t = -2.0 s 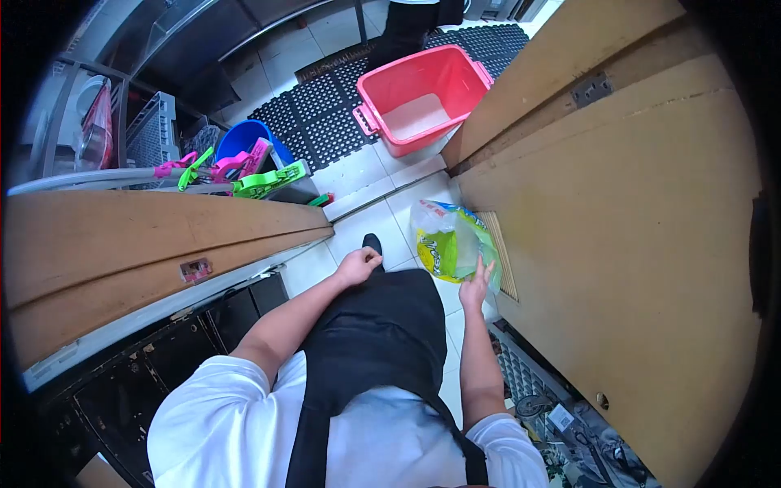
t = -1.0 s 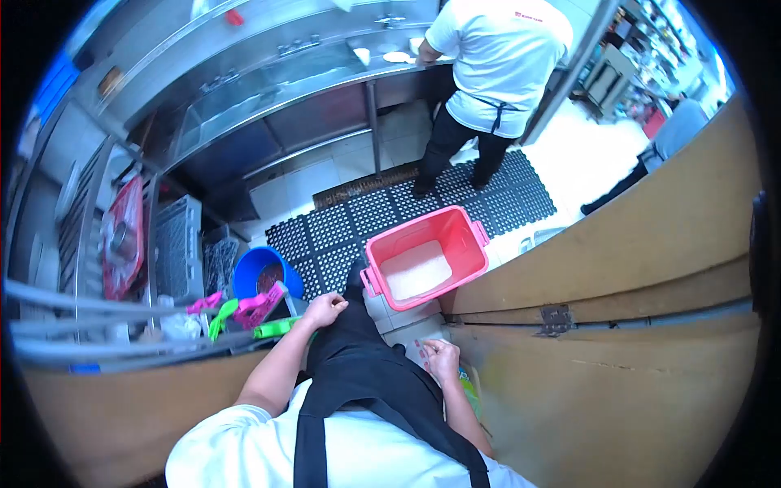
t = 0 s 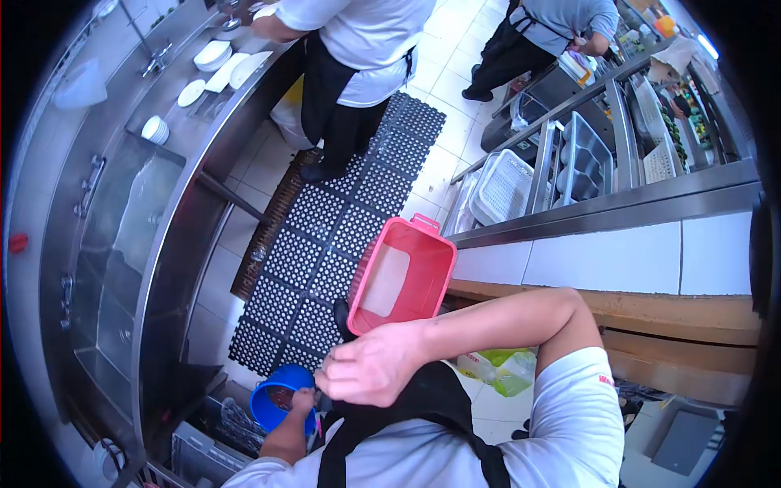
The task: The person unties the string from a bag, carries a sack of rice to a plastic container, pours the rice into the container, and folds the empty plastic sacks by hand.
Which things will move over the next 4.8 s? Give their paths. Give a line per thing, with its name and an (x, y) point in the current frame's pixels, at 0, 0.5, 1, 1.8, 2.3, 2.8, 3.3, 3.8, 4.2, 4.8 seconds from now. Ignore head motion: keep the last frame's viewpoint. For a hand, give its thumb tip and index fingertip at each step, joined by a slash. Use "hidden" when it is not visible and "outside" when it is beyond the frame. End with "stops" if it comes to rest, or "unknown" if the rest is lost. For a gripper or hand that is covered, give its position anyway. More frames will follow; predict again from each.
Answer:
left hand: (318, 392)/(316, 394) (286, 399)/(289, 402) (304, 299)/(299, 299) (459, 320)/(451, 316) (426, 361)/(419, 362) (488, 369)/(487, 364) (512, 402)/(510, 399) (587, 427)/(587, 426) outside outside
right hand: (354, 391)/(335, 376) (489, 151)/(511, 113) (467, 368)/(466, 367) (423, 433)/(418, 436) (467, 419)/(465, 416) (480, 440)/(476, 440) (459, 462)/(455, 460) (440, 463)/(439, 460) (493, 481)/(491, 480) outside

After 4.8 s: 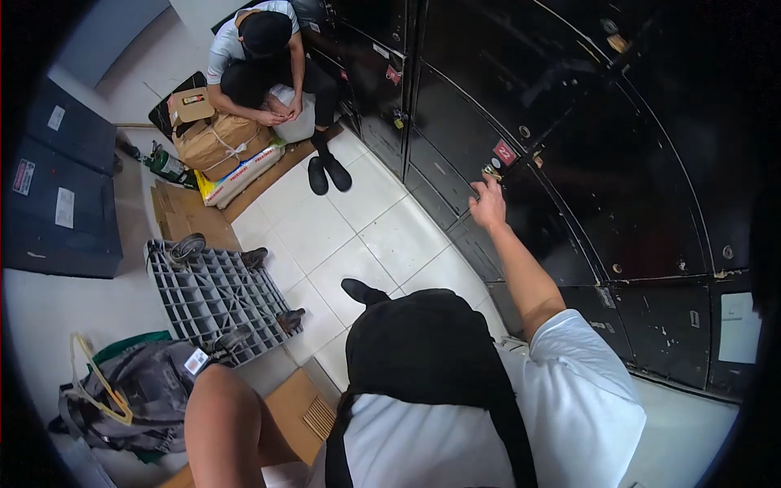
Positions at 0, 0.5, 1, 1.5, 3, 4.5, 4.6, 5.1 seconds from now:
blue, yellow and green plastic rice sack: (366, 440) (366, 440) (366, 440) (366, 440) (366, 440) (390, 409) (394, 403) (394, 411)
right hand: (473, 199)/(475, 186) (462, 190)/(461, 180) (422, 210)/(427, 207) (410, 235)/(411, 232) (412, 317)/(409, 311) (396, 393)/(392, 391) (402, 389)/(399, 386) (399, 417)/(380, 426)

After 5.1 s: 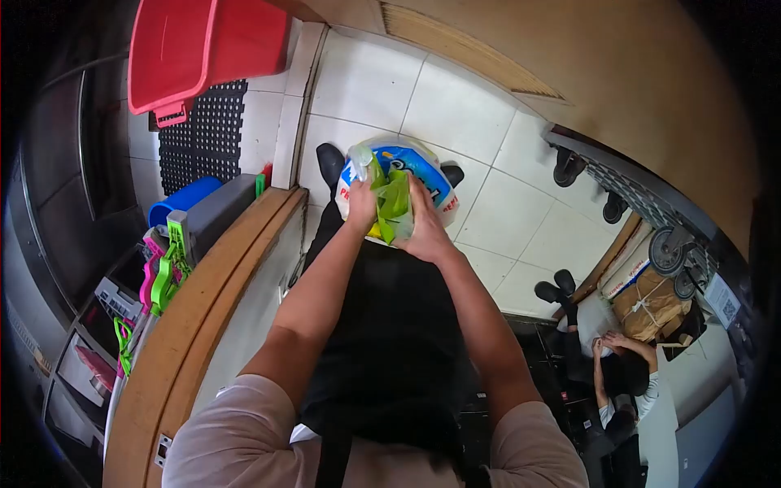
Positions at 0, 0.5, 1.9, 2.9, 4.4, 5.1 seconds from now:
blue, yellow and green plastic rice sack: (398, 189) (392, 183) (316, 191) (319, 189) (170, 143) (167, 82)
left hand: (370, 168)/(380, 179) (387, 228)/(373, 179) (277, 205)/(274, 205) (261, 206)/(260, 210) unknown
right hand: (397, 224)/(412, 174) (384, 193)/(394, 185) (352, 131)/(369, 125) (377, 111)/(400, 126) (530, 147)/(476, 137) (198, 360)/(265, 304)

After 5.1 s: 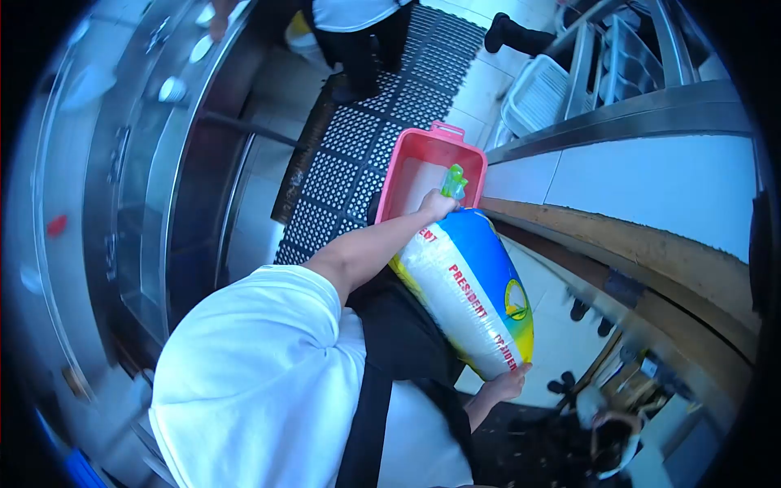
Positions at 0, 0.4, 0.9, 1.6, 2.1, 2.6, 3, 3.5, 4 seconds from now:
blue, yellow and green plastic rice sack: (466, 287) (475, 283) (455, 262) (456, 264) (461, 248) (478, 226) (457, 264) (459, 268) (451, 255)
left hand: (456, 206)/(444, 205) (469, 201)/(466, 201) (437, 201)/(427, 198) (430, 201)/(422, 195) (432, 201)/(427, 198) (435, 266)/(449, 240) (426, 243)/(423, 240) (439, 250)/(430, 223) (402, 203)/(395, 197)
right hand: (531, 364)/(515, 363) (527, 365)/(510, 362) (486, 337)/(477, 330) (465, 320)/(457, 318) (453, 290)/(446, 292) (446, 235)/(445, 253) (505, 315)/(505, 329) (476, 313)/(468, 319) (466, 302)/(459, 306)

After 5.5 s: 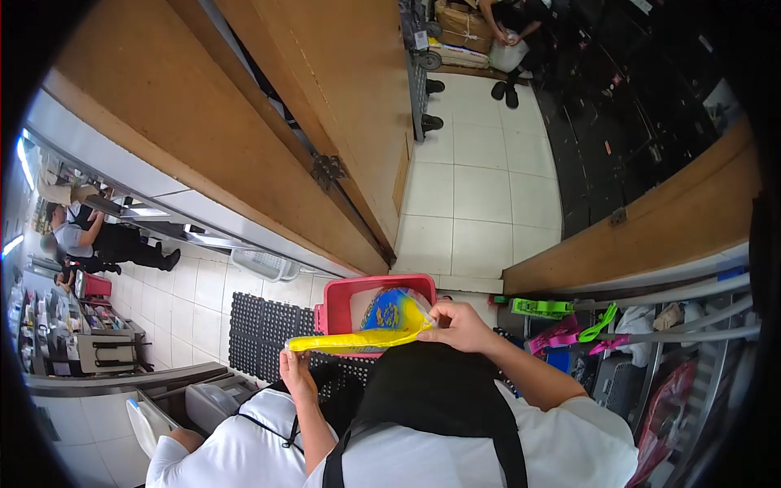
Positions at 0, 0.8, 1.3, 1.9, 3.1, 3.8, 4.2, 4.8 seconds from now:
blue, yellow and green plastic rice sack: (383, 323) (340, 347) (325, 343) (402, 336) (428, 348) (344, 379) (276, 353) (279, 385)
left hand: (289, 351)/(295, 351) (222, 342)/(227, 332) (244, 344)/(237, 337) (399, 352)/(387, 340) (377, 346)/(376, 340) (342, 361)/(337, 356) (209, 328)/(187, 325) (246, 394)/(235, 379)
right hand: (420, 334)/(434, 328) (406, 361)/(418, 353) (447, 325)/(463, 327) (415, 355)/(418, 327) (673, 352)/(682, 320) (378, 361)/(376, 326) (382, 333)/(391, 323) (331, 364)/(338, 342)

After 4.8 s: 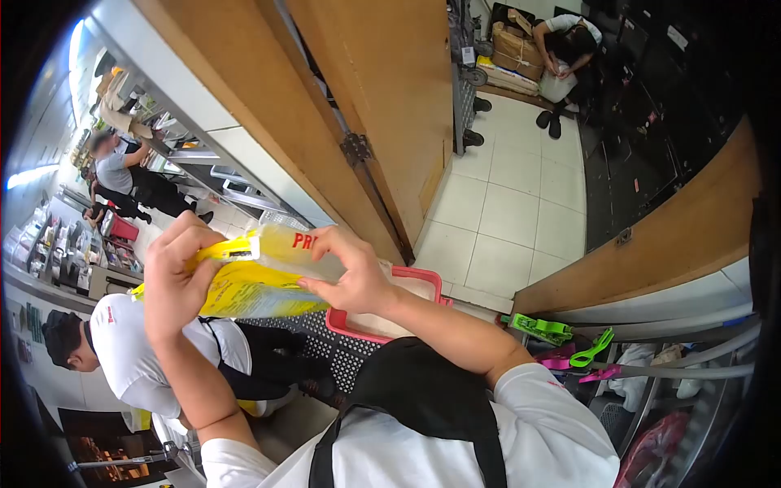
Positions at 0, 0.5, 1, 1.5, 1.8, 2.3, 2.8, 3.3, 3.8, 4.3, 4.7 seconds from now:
blue, yellow and green plastic rice sack: (256, 271) (262, 278) (243, 272) (252, 216) (223, 249) (247, 242) (410, 227) (406, 275) (382, 262) (396, 155) (375, 157)
left hand: (227, 262)/(224, 242) (67, 238)/(82, 233) (35, 235)/(43, 220) (184, 129)/(183, 135) unknown
right hand: (307, 279)/(317, 257) (334, 291)/(341, 282) (469, 301)/(475, 298) (286, 258)/(291, 239) (444, 315)/(441, 313) (375, 269)/(377, 212) (573, 163)/(628, 132) (520, 189)/(514, 174) (458, 64)/(463, 40) (467, 224)/(488, 177) (481, 206)/(483, 190)

